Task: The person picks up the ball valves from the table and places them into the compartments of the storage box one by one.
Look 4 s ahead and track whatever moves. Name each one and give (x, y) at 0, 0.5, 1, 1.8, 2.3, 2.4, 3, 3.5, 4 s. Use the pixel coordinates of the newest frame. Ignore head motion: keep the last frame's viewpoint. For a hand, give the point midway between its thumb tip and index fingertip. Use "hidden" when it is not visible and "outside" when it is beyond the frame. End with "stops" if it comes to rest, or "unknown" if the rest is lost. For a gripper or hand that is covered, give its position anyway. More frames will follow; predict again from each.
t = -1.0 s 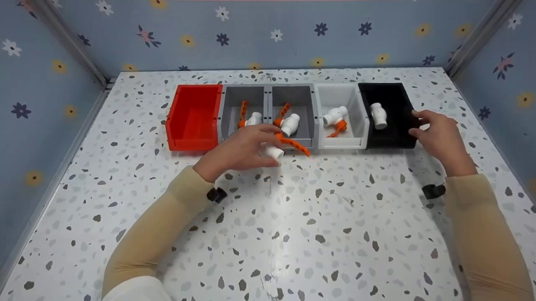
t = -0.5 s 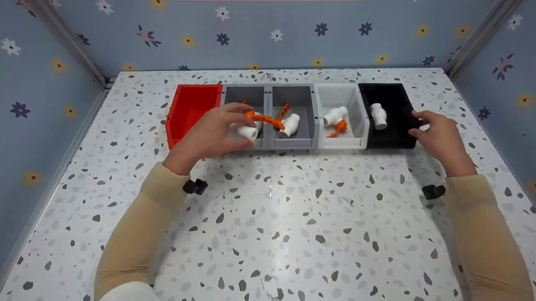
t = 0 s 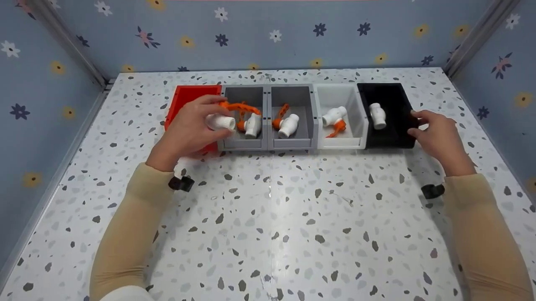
white ball valve with orange handle: (224, 120) (205, 108) (195, 106) (200, 111) (200, 115) (201, 117) (205, 120) stops
left hand: (226, 123) (210, 107) (199, 103) (200, 106) (197, 112) (197, 114) (200, 118) stops

